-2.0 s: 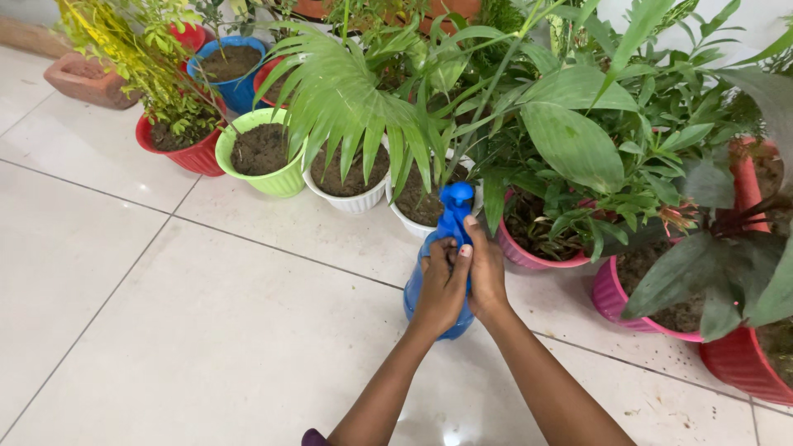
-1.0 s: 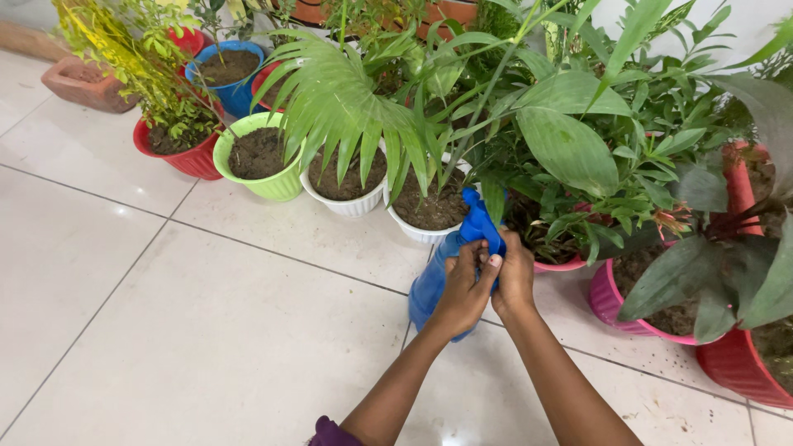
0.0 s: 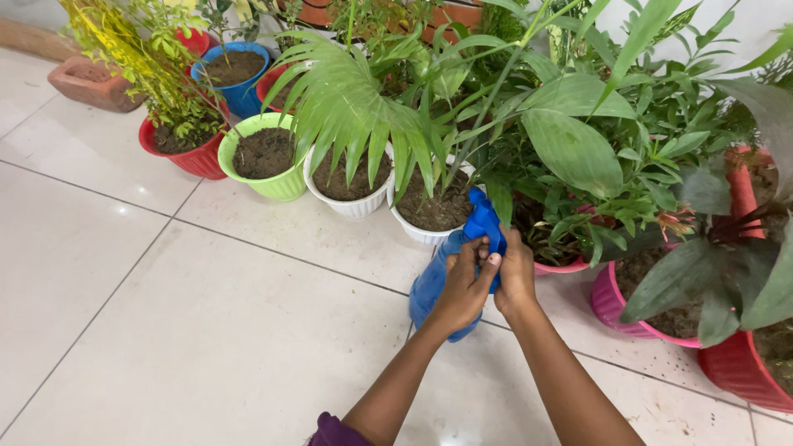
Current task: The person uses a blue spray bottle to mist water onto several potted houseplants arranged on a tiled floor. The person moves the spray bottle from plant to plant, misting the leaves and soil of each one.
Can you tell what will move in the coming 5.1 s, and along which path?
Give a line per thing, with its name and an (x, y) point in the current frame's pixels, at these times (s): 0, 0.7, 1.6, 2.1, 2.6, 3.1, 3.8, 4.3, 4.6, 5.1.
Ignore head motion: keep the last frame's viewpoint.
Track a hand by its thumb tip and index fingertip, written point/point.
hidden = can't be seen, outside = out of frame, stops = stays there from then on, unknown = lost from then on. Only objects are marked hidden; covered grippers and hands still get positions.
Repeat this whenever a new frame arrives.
blue pump spray bottle: (457, 273) (440, 271) (438, 279) (436, 277) (446, 271) (450, 271) (444, 271) (448, 273) (449, 273) (454, 273)
left hand: (498, 260)/(486, 242) (450, 244)/(443, 243) (465, 210)/(469, 197) (456, 185)/(472, 171) (457, 238)/(449, 243) (476, 247)/(461, 246) (447, 230)/(454, 253) (460, 230)/(456, 263) (477, 237)/(463, 250) (497, 237)/(468, 245)
right hand: (505, 225)/(491, 241) (452, 222)/(441, 238) (461, 235)/(442, 261) (459, 242)/(438, 267) (468, 234)/(453, 238) (477, 219)/(465, 226) (462, 227)/(448, 241) (468, 237)/(454, 249) (477, 237)/(458, 240) (493, 233)/(475, 239)

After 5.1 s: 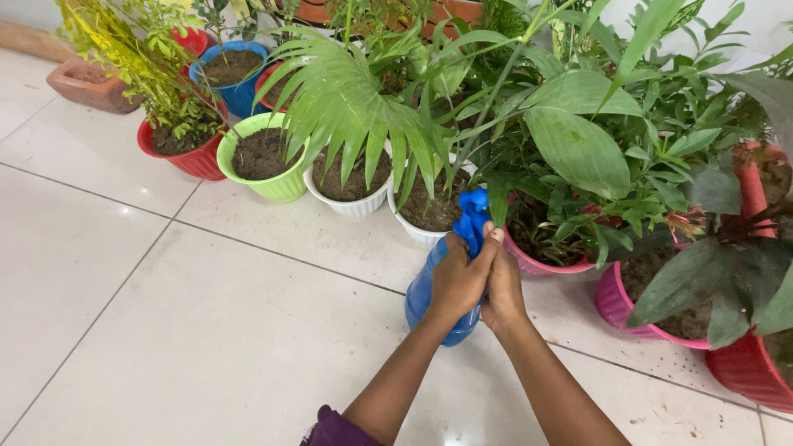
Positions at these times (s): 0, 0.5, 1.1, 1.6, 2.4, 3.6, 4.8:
blue pump spray bottle: (452, 274) (452, 272) (454, 273) (458, 277) (444, 275) (453, 273) (488, 282)
left hand: (495, 238)/(467, 246) (497, 232)/(467, 246) (500, 238)/(469, 245) (520, 255)/(482, 249) (476, 241)/(452, 249) (505, 242)/(474, 247) (492, 231)/(488, 202)
right hand: (492, 233)/(473, 240) (495, 228)/(476, 231) (498, 231)/(479, 239) (506, 242)/(488, 248) (467, 237)/(452, 246) (498, 228)/(482, 237) (506, 254)/(495, 275)

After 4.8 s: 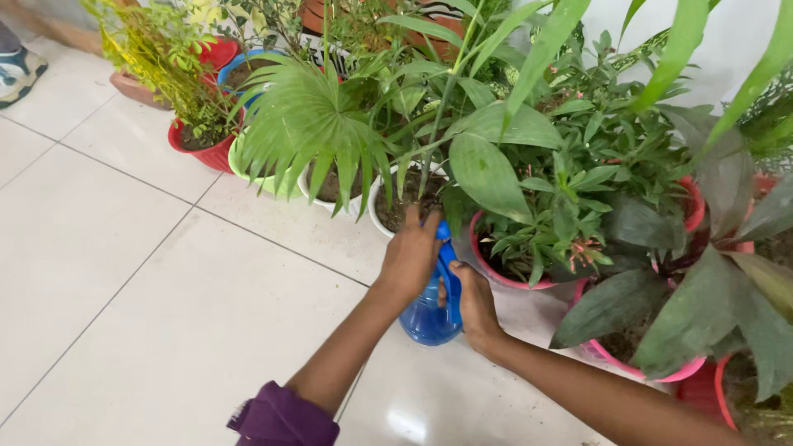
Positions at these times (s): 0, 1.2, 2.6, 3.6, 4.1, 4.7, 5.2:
blue pump spray bottle: (434, 287) (431, 293) (305, 235) (328, 231) stops
left hand: (440, 241)/(438, 213) (418, 251)/(418, 274) (321, 208)/(316, 219) (347, 216)/(339, 213) (346, 213)/(340, 212) (340, 211)/(335, 210) (333, 204)/(331, 204)
right hand: (455, 264)/(444, 282) (428, 257)/(421, 272) (347, 215)/(335, 222) (359, 194)/(361, 199) (358, 199)/(362, 203) (346, 196)/(354, 198) (356, 195)/(364, 201)

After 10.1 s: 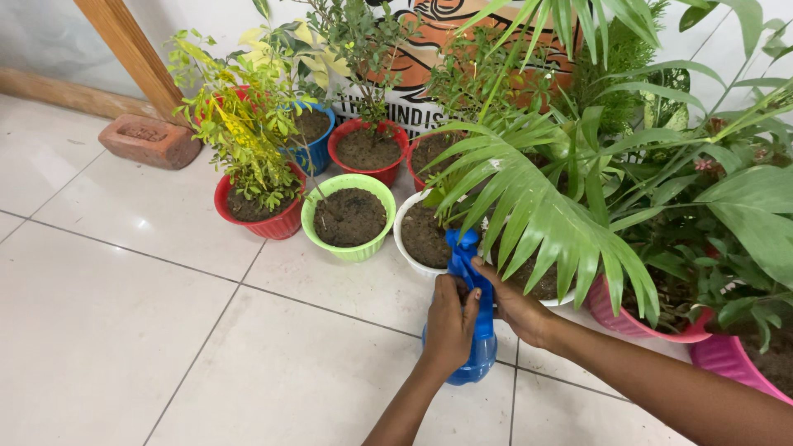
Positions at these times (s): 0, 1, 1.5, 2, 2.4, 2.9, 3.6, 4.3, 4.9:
blue pump spray bottle: (462, 311) (462, 312) (464, 312) (469, 319) (468, 326) (475, 324) (469, 324) (471, 318) (473, 319)
left hand: (478, 291)/(463, 288) (477, 286)/(465, 285) (485, 290)/(472, 287) (463, 279)/(448, 271) (487, 257)/(481, 235) (488, 270)/(492, 252) (482, 226)/(486, 199) (465, 271)/(445, 253) (498, 300)/(480, 308)
right hand: (482, 266)/(467, 270) (474, 270)/(464, 278) (483, 272)/(480, 267) (484, 285)/(469, 298) (483, 303)/(469, 325) (487, 294)/(474, 312) (483, 306)/(472, 335) (474, 297)/(456, 301) (498, 281)/(479, 285)

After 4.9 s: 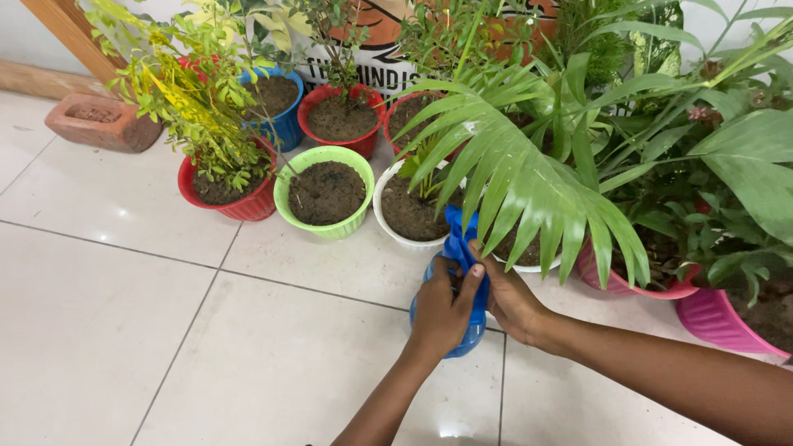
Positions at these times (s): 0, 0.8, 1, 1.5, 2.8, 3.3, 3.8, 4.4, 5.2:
left hand: (477, 268)/(460, 277) (469, 268)/(467, 272) (468, 263)/(464, 264) (472, 262)/(464, 258) (471, 275)/(463, 278) (478, 269)/(470, 268) (479, 261)/(474, 268) (477, 248)/(472, 254) (459, 236)/(459, 208)
right hand: (477, 249)/(459, 253) (481, 248)/(462, 248) (473, 251)/(460, 253) (473, 249)/(460, 246) (465, 257)/(452, 268) (484, 247)/(465, 252) (488, 243)/(469, 247) (483, 236)/(471, 240) (467, 251)/(455, 274)

